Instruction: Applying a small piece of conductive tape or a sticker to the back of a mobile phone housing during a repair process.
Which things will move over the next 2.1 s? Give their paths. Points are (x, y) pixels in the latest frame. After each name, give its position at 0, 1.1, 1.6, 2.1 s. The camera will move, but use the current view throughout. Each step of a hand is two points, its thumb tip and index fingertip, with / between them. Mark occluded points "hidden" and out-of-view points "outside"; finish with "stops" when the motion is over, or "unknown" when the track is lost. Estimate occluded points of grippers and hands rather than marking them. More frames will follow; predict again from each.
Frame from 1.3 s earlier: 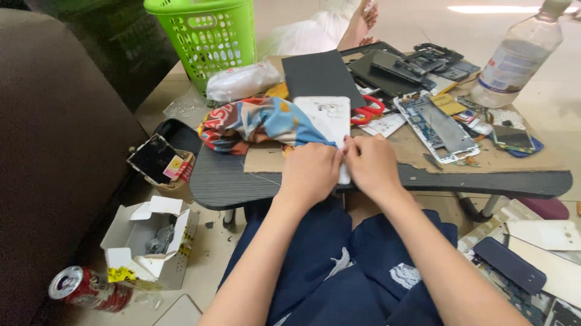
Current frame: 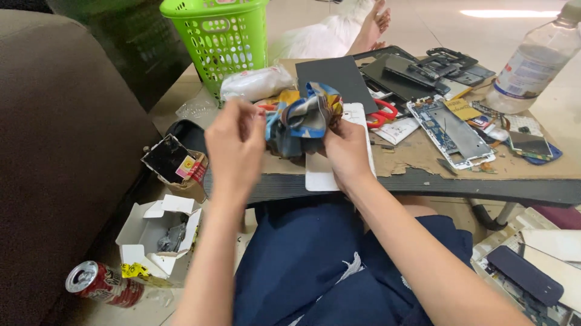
colorful patterned cloth: (301, 122) (266, 130) (270, 131) (253, 124)
white phone back housing: (327, 158) (336, 141) (336, 129) (342, 150)
left hand: (259, 117)/(259, 118) (308, 146)/(283, 136) (339, 154)/(322, 165) (324, 92)/(313, 111)
right hand: (313, 118)/(311, 128) (352, 144)/(371, 174) (361, 130)/(353, 150) (371, 130)/(360, 151)

